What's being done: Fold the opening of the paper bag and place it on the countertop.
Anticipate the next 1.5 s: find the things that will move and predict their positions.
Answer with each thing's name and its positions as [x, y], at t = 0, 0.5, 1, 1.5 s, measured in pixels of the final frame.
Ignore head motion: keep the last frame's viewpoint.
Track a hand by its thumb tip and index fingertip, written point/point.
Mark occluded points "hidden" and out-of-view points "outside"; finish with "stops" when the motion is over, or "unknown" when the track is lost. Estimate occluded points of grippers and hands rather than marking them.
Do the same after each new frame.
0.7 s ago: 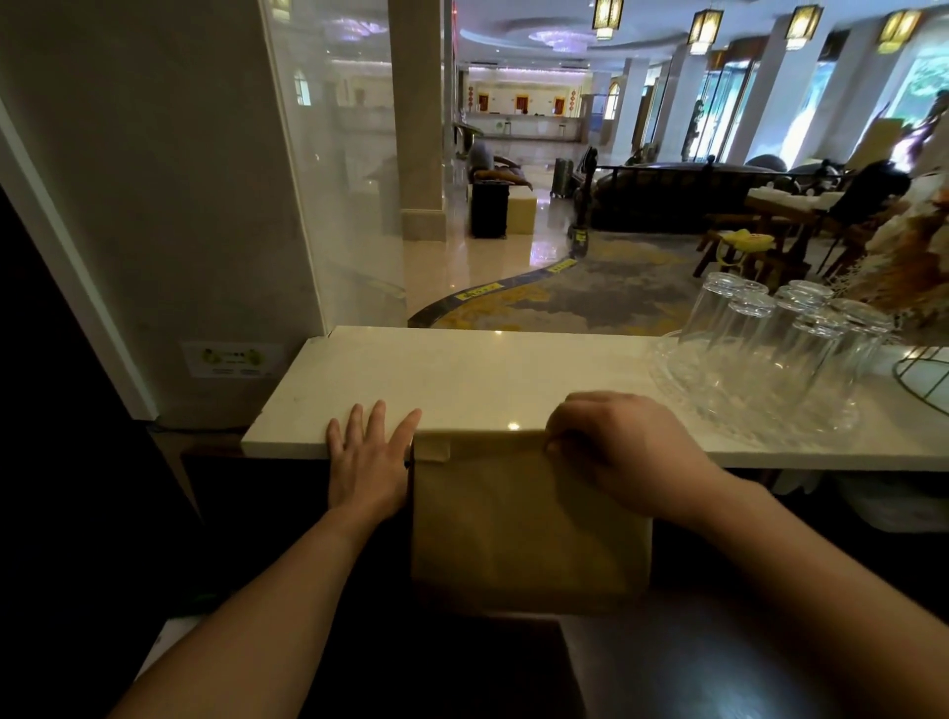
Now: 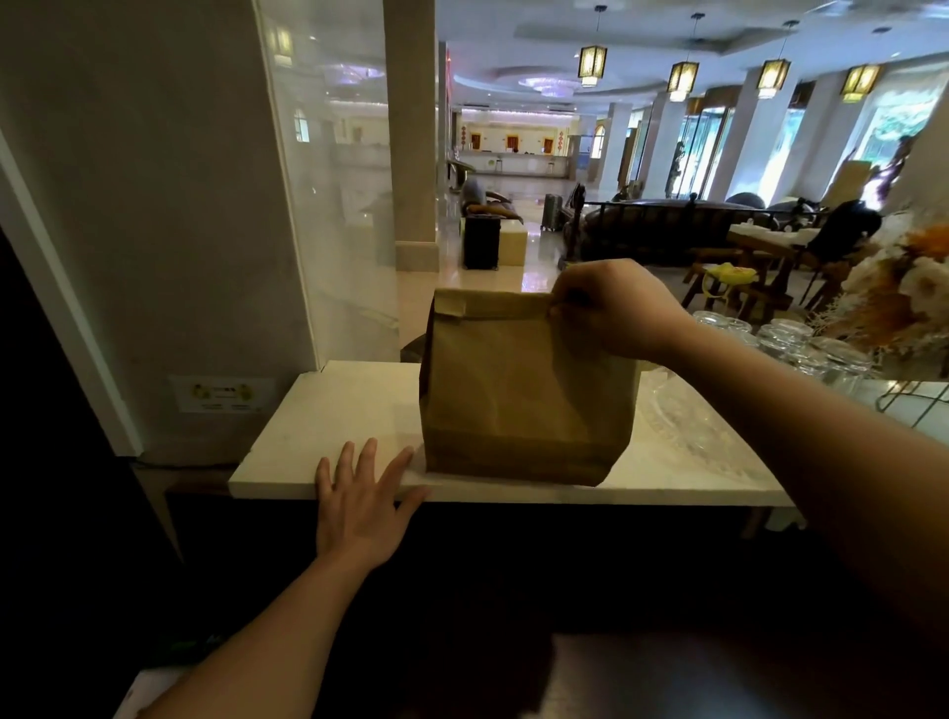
right hand: [559, 302]/[549, 299] [555, 291]/[546, 289] [544, 291]/[537, 293] [535, 304]/[532, 270]

